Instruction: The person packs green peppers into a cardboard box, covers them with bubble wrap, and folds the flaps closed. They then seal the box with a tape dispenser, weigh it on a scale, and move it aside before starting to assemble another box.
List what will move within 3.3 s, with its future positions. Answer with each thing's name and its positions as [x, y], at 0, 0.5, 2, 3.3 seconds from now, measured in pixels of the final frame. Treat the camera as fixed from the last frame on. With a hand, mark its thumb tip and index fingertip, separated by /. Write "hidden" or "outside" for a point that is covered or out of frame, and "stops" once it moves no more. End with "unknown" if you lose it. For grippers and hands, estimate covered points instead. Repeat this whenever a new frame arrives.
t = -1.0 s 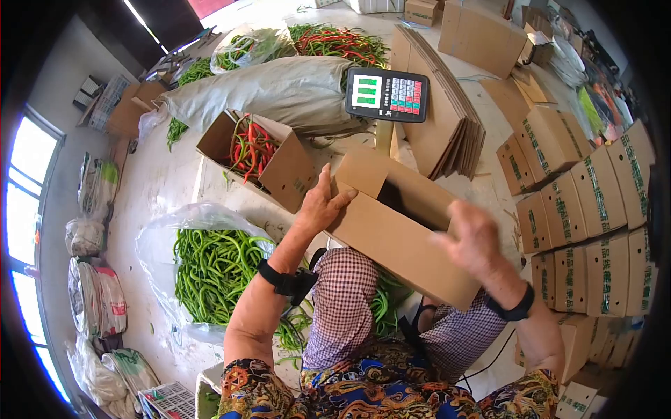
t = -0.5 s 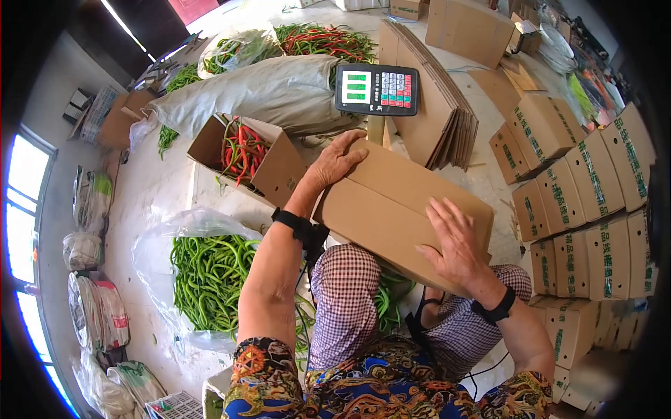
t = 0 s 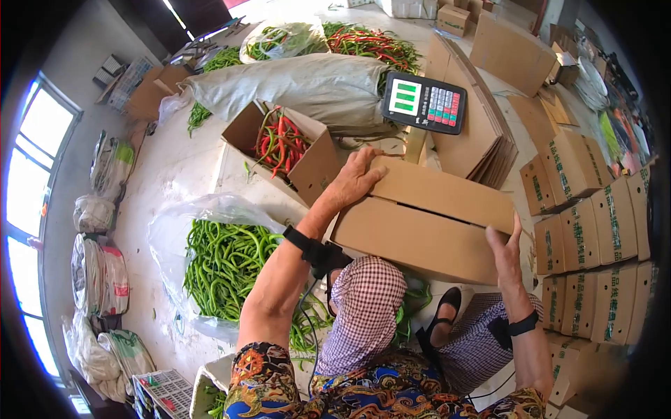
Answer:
plain brown cardboard box: [425, 218] [432, 219] [427, 229] [408, 214]
yellow tape dispenser: hidden hidden [493, 233] [469, 212]
left hand: [383, 171]/[379, 154] [384, 164]/[377, 153] [380, 162]/[376, 157] [436, 175]/[438, 195]
right hand: [494, 224]/[510, 210] [502, 216]/[507, 200] [493, 239]/[493, 237] [468, 241]/[479, 203]

